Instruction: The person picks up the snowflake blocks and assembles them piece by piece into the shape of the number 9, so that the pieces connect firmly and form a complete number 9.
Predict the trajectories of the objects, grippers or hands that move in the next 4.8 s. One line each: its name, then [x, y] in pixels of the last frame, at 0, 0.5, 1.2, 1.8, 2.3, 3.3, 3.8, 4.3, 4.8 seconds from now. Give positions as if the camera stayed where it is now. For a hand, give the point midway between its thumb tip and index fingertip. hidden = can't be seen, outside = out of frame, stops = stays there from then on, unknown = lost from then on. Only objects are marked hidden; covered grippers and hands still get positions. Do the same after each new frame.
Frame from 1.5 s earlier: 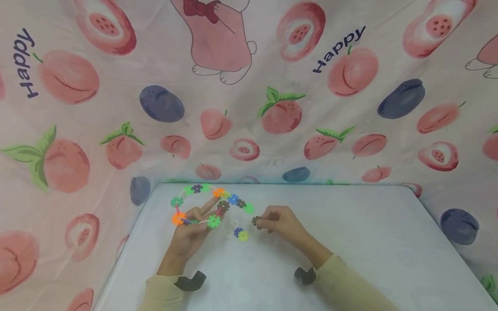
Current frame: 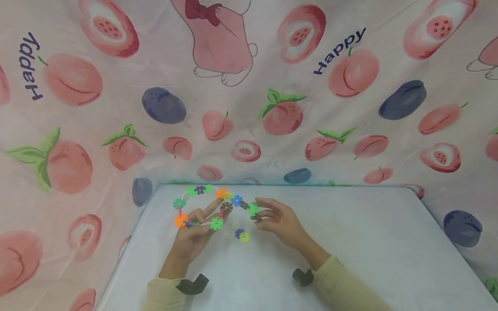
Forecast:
green snowflake block: [254, 209] [253, 213] [256, 212] [256, 210] [253, 214] [253, 209] [255, 212] [259, 235] [267, 244]
right hand: [256, 214] [254, 217] [256, 218] [255, 215] [255, 220] [256, 220] [258, 217] [262, 235] [260, 224]

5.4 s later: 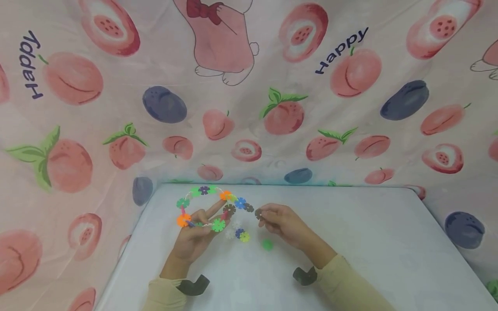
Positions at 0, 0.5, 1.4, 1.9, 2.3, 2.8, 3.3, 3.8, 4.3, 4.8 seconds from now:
left hand: [211, 228] [214, 230] [219, 234] [220, 236] [219, 236] [216, 233] stops

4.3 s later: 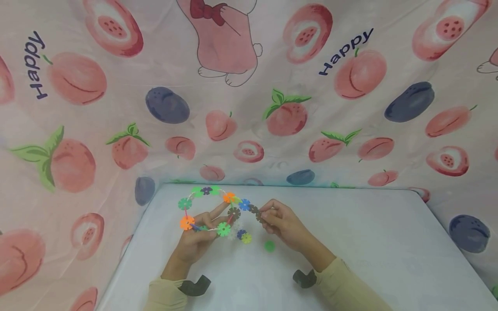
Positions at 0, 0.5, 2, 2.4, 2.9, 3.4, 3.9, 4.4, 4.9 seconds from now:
multicolored snowflake block ring assembly: [214, 212] [215, 213] [215, 214] [218, 214] [218, 214] [220, 210] [219, 210] [214, 215] [213, 228]
left hand: [217, 233] [217, 234] [214, 228] [204, 216] [218, 214] [212, 198] [223, 199] [234, 204] [242, 210]
right hand: [262, 214] [262, 212] [257, 213] [256, 214] [255, 215] [256, 213] [256, 217] [252, 221] [251, 221]

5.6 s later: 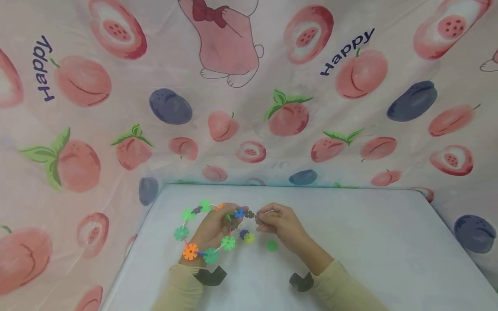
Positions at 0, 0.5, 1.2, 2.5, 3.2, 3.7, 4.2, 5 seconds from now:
brown snowflake block: [258, 219] [258, 220] [259, 219] [259, 223] [251, 213] [247, 214] [247, 216] [249, 219]
green snowflake block: [272, 246] [272, 246] [272, 246] [272, 246] [272, 246] [272, 246] [271, 245] [263, 228]
left hand: [240, 208] [241, 211] [240, 210] [246, 218] [236, 203] [232, 204] [233, 206] [236, 208]
right hand: [260, 215] [260, 215] [260, 213] [261, 218] [268, 216] [271, 243] [271, 245] [265, 226]

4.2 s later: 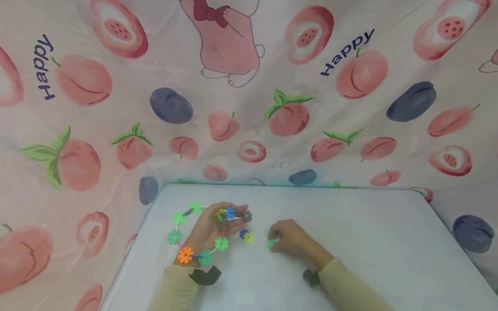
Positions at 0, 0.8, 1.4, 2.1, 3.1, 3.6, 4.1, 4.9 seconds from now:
multicolored snowflake block ring assembly: [205, 232] [207, 233] [208, 233] [211, 234] stops
green snowflake block: [271, 244] [263, 228] [258, 222] [258, 217] [260, 216] [259, 214] [259, 216] [265, 217]
right hand: [271, 245] [264, 226] [262, 224] [261, 222] [262, 220] [262, 219] [261, 221] [268, 220]

